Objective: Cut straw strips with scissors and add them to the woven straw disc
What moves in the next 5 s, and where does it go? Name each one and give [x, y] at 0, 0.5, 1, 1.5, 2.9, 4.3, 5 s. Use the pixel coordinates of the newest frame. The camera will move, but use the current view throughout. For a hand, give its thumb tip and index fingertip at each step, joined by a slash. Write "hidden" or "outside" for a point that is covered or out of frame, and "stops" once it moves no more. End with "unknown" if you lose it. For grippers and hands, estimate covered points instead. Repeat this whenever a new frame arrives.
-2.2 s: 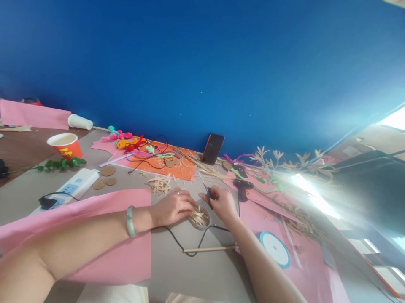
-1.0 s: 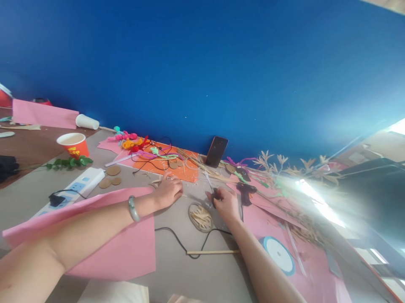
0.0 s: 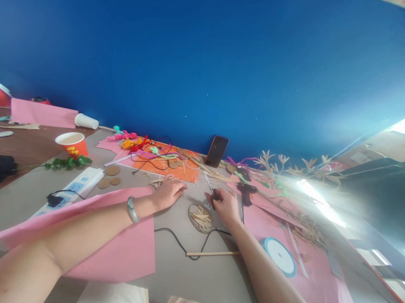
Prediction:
black-handled scissors: [213, 191] [213, 191] [215, 195] [213, 199] [202, 201] [209, 197] [208, 197]
short pale straw strip: hidden [185, 186] [190, 191] [197, 202] [189, 188] stops
left hand: [183, 191]/[186, 191] [183, 187]/[187, 189] [193, 192]/[191, 190] [195, 198]/[194, 198] [191, 191]/[192, 196] [189, 190]/[183, 192] [191, 188]/[187, 189]
right hand: [208, 194]/[218, 201] [208, 194]/[218, 201] [202, 200]/[208, 202] [199, 203]/[204, 203] [199, 208]/[212, 213] [202, 199]/[217, 208] [201, 200]/[215, 208]

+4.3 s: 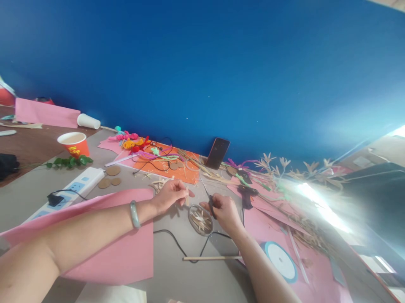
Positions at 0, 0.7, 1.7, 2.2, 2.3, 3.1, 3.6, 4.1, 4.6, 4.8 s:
left hand: [190, 192]/[183, 193] [191, 190]/[187, 190] [188, 186]/[183, 186] stops
right hand: [202, 201]/[217, 211] [201, 202]/[215, 210] [199, 209]/[213, 214] [199, 208]/[213, 214] [199, 208]/[213, 215] [199, 207]/[215, 214] [202, 202]/[215, 212] [202, 202]/[217, 211] [200, 208]/[210, 212] [199, 209]/[210, 213]

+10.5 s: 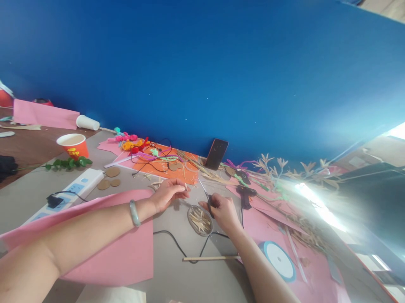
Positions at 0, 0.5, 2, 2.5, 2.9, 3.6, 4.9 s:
black-handled scissors: [208, 196] [207, 196] [204, 199] [199, 202] [199, 202] [201, 204] [202, 201]
left hand: [187, 188]/[184, 189] [190, 192]/[186, 187] [191, 191]/[191, 192] [189, 194]/[189, 194] [191, 195]/[188, 195] [191, 194]/[188, 196] [188, 187]/[182, 185]
right hand: [202, 200]/[216, 209] [202, 200]/[215, 209] [200, 205]/[211, 211] [197, 209]/[209, 214] [198, 210]/[209, 215] [199, 208]/[211, 215] [200, 207]/[210, 211]

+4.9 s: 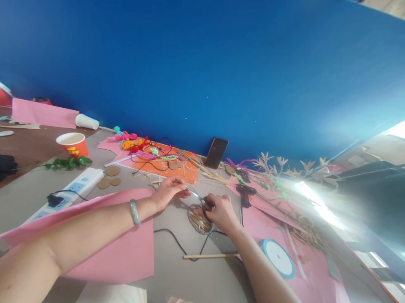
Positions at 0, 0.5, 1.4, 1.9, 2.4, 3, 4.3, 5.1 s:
black-handled scissors: [202, 199] [201, 199] [201, 199] [205, 198] [209, 195] [208, 190] stops
short pale straw strip: [189, 189] [189, 188] [189, 188] [190, 189] [199, 207] hidden hidden hidden
left hand: [188, 186]/[183, 184] [188, 186]/[183, 185] [189, 186]/[183, 185] [188, 186]/[184, 186] [196, 212]/[200, 212] [185, 201]/[192, 205] [181, 192]/[179, 190] [177, 187]/[178, 188]
right hand: [200, 206]/[210, 209] [199, 206]/[211, 210] [200, 206]/[210, 211] [202, 202]/[214, 210] [203, 195]/[214, 205] [201, 189]/[211, 197] [203, 186]/[210, 195] unknown

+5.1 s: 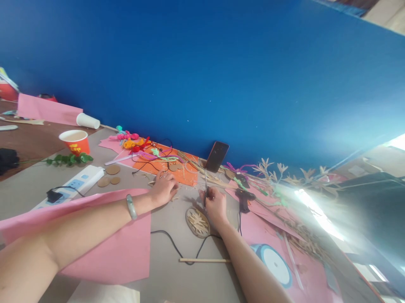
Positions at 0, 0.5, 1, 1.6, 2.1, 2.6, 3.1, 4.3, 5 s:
black-handled scissors: [207, 192] [206, 193] [204, 195] [203, 195] [209, 194] [203, 198] [199, 197] stops
short pale straw strip: hidden hidden [189, 198] [189, 199] [191, 197] [190, 194] [188, 188] stops
left hand: [176, 189]/[177, 190] [181, 189]/[181, 192] [185, 195]/[185, 200] [184, 198]/[185, 201] [189, 197]/[189, 197] [188, 191]/[187, 197] [186, 186]/[185, 191] stops

